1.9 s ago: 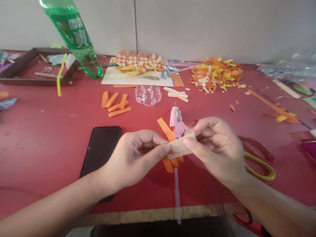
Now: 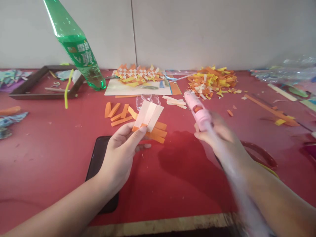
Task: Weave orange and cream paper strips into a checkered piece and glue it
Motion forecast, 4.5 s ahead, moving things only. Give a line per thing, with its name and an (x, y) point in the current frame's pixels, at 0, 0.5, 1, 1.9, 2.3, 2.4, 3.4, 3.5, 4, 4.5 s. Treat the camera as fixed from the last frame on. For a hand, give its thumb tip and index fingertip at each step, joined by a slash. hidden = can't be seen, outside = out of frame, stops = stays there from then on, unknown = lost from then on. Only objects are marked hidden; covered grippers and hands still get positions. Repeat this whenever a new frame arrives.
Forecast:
orange and cream woven paper piece: (149, 123) (166, 140) (174, 152) (169, 143) (171, 149) (171, 147) (162, 140) (153, 131) (147, 126) (154, 129)
pink hot glue gun: hidden (176, 126) (176, 126) (176, 126) (176, 126) (176, 126) (176, 126) (180, 134) (187, 126) (198, 149)
left hand: (145, 127)/(145, 129) (165, 144)/(164, 146) (172, 152)/(180, 157) (169, 146)/(176, 157) (170, 146)/(169, 151) (169, 145)/(167, 150) (162, 137)/(159, 142) (152, 131)/(149, 136) (145, 124)/(146, 126) (151, 131)/(155, 130)

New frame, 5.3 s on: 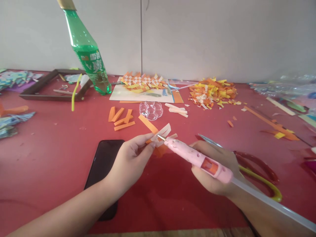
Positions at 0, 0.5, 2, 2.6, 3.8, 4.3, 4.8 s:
orange and cream woven paper piece: (157, 137) (157, 137) (154, 134) (151, 131) (173, 171) stops
pink hot glue gun: (197, 159) (197, 157) (195, 157) (190, 147) (179, 140) stops
left hand: (155, 142)/(161, 139) (153, 142)/(158, 139) (150, 136)/(154, 137) (146, 133)/(148, 128) (174, 161)/(179, 163) stops
right hand: (198, 158)/(195, 160) (200, 157)/(196, 160) (198, 157)/(201, 165) (197, 150)/(196, 150) (186, 172)/(179, 172) (186, 173)/(178, 172) (188, 174)/(177, 173)

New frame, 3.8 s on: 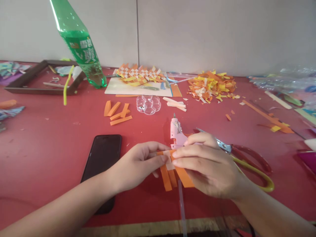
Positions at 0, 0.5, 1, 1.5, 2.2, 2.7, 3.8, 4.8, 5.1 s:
orange and cream woven paper piece: (170, 165) (169, 166) (168, 165) (172, 162) (170, 147) (171, 147) (173, 158) (159, 133) (156, 131)
pink hot glue gun: (178, 134) (178, 134) (178, 134) (178, 134) (178, 134) (178, 134) (178, 134) (182, 138) (187, 142)
left hand: (171, 155)/(176, 157) (170, 153)/(174, 156) (172, 154)/(174, 157) (169, 149)/(164, 155) (164, 143)/(160, 144) (163, 142)/(159, 146) (174, 158)/(172, 165) (151, 132)/(151, 133) (150, 132)/(151, 135)
right hand: (183, 166)/(176, 166) (184, 166)/(175, 166) (186, 167)/(175, 167) (192, 187)/(178, 165) (183, 154)/(185, 156) (187, 149)/(188, 154) (178, 159)/(179, 164) (195, 144)/(188, 132) unknown

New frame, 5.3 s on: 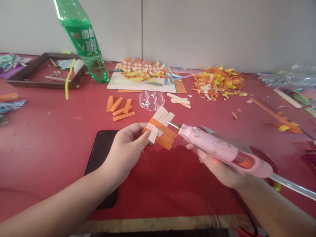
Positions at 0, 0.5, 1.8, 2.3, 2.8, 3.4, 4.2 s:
orange and cream woven paper piece: (160, 127) (160, 130) (159, 129) (159, 129) (154, 123) (172, 147) (177, 154)
pink hot glue gun: (195, 142) (207, 152) hidden hidden (211, 138) (180, 132) (180, 132)
left hand: (155, 129)/(156, 130) (157, 130)/(159, 133) (156, 129)/(158, 132) (156, 129)/(159, 131) (148, 125)/(149, 127) (169, 144)/(175, 143) (177, 154)/(180, 156)

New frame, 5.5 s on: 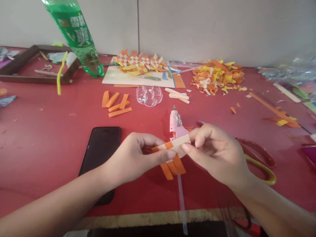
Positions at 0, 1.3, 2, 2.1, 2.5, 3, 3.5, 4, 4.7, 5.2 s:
orange and cream woven paper piece: (172, 153) (155, 127) (158, 116) (158, 110) (154, 103) (151, 104) (149, 104) (151, 104) (154, 109) (156, 111)
pink hot glue gun: (177, 126) (177, 126) (225, 123) (229, 121) (234, 117) stops
scissors with yellow and red handles: (252, 158) (252, 158) (252, 158) (252, 158) (252, 158) (262, 133) (265, 134) (243, 131) (204, 125) (195, 131)
left hand: (177, 154)/(169, 160) (138, 104)/(154, 123) (151, 107)/(146, 112) (150, 101)/(144, 107) (151, 101)/(143, 99) (147, 101)/(140, 103) (146, 100)/(138, 103) (147, 103)/(137, 104) (150, 106)/(149, 112) (152, 109)/(152, 114)
right hand: (186, 144)/(203, 150) (226, 138)/(224, 131) (245, 128)/(233, 125) (252, 125)/(241, 123) (260, 121)/(247, 117) (252, 159)/(244, 150) (256, 160)/(246, 154) unknown

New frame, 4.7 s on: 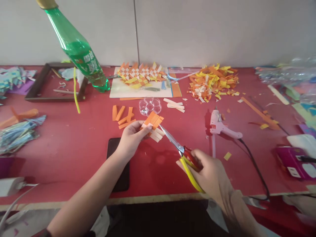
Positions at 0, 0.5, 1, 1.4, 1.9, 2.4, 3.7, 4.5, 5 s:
orange and cream woven paper piece: (154, 126) (155, 127) (156, 129) (156, 130) (156, 132) (157, 135) (157, 136) stops
scissors with yellow and red handles: (182, 151) (180, 152) (180, 152) (181, 153) (181, 152) (182, 160) (180, 162) (181, 162) (184, 157)
left hand: (151, 125)/(150, 127) (153, 127)/(152, 129) (154, 129)/(152, 130) (155, 131)/(153, 130) (155, 132)/(152, 131) (156, 134)/(151, 131) stops
right hand: (179, 164)/(192, 166) (177, 163)/(186, 160) (178, 164)/(188, 162) (179, 163)/(190, 161) (180, 163)/(192, 162) (181, 171)/(193, 175) (179, 173)/(194, 179) (179, 173)/(196, 178) (183, 168)/(200, 177)

